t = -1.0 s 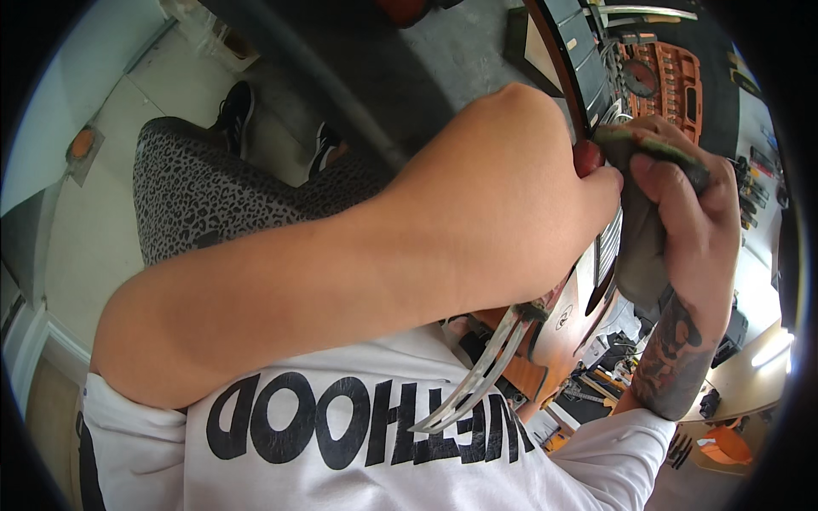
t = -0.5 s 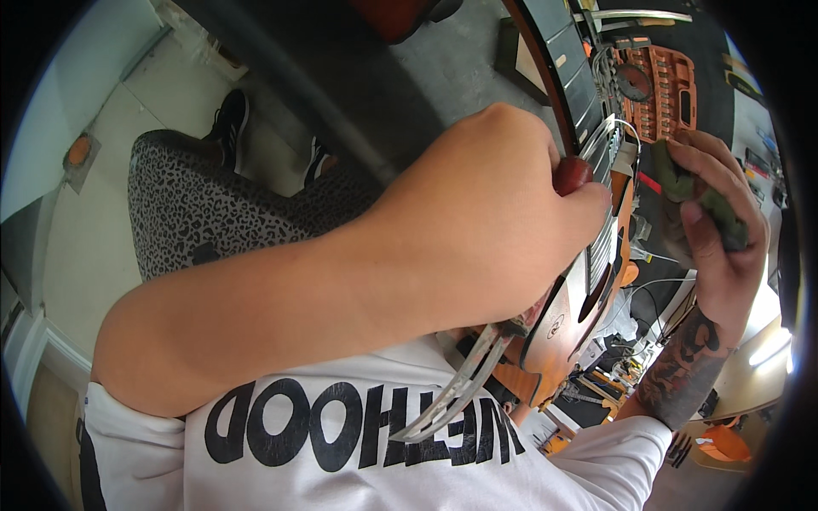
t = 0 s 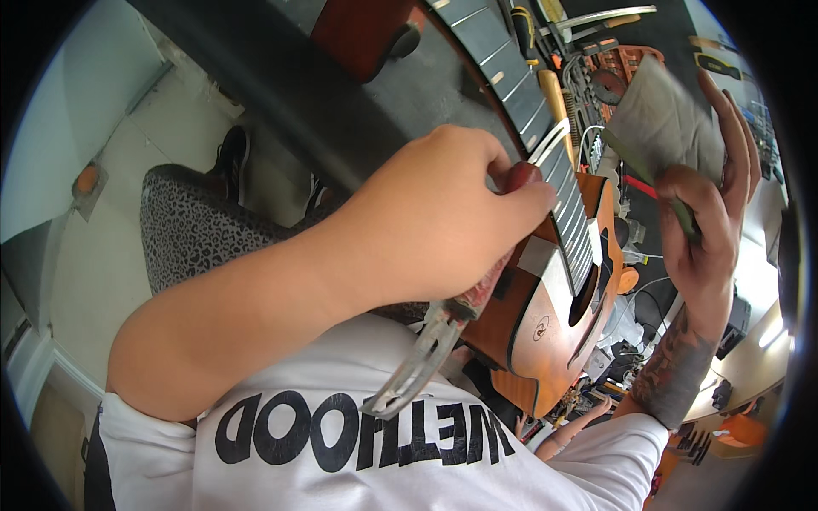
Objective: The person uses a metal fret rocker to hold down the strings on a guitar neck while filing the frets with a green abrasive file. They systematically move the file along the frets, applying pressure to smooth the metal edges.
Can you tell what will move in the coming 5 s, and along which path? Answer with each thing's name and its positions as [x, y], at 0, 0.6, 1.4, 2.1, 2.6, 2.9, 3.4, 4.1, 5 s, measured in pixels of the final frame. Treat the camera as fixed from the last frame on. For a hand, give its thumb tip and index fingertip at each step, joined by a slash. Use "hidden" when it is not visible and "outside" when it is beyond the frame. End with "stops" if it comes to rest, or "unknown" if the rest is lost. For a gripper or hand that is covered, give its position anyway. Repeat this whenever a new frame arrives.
red-handled metal fret guard tool: [483, 284] [477, 260] [464, 263] [464, 280] [466, 268] [465, 265] [458, 267] [462, 285] [470, 264]
green abrasive sanding pad: [662, 134] [631, 123] [572, 104] [599, 143] [657, 152] [665, 109] [648, 155] [569, 155] [587, 140]
left hand: [547, 197]/[505, 237] [551, 196]/[503, 206] [545, 184]/[506, 200] [551, 193]/[511, 204] [538, 185]/[499, 204] [544, 183]/[499, 196] [533, 181]/[492, 195] [548, 197]/[510, 180] [538, 164]/[523, 196]
right hand: [674, 181]/[683, 176] [620, 212]/[626, 200] [590, 184]/[570, 157] [613, 181]/[603, 157] [659, 174]/[669, 93] [691, 150]/[704, 112] [665, 177]/[683, 191] [576, 175]/[524, 72] [598, 184]/[582, 164]

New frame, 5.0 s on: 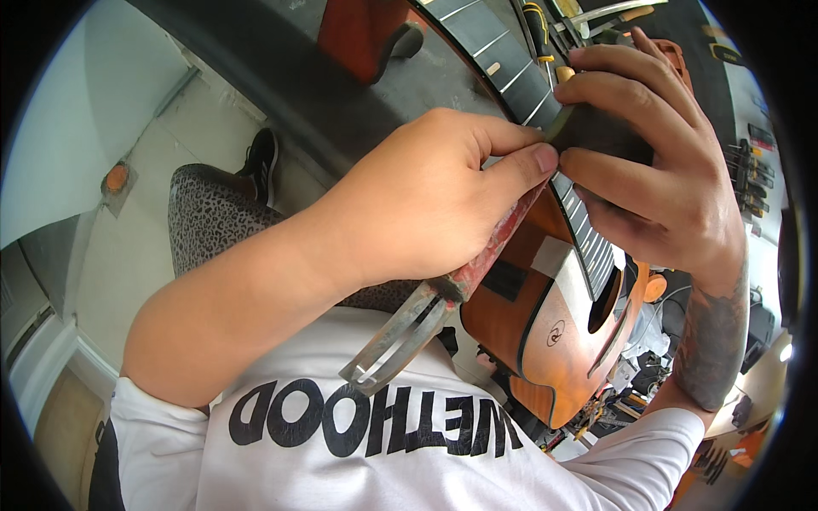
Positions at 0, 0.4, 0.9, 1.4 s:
red-handled metal fret guard tool: [481, 263] [481, 281] [473, 275] [468, 287]
green abrasive sanding pad: [598, 132] [624, 136] [597, 135] [590, 135]
left hand: [547, 157]/[536, 193] [567, 219]/[508, 170] [553, 198]/[501, 204] [548, 201]/[501, 208]
right hand: [613, 179]/[592, 155] [634, 179]/[608, 143] [609, 180]/[581, 143] [605, 177]/[575, 143]

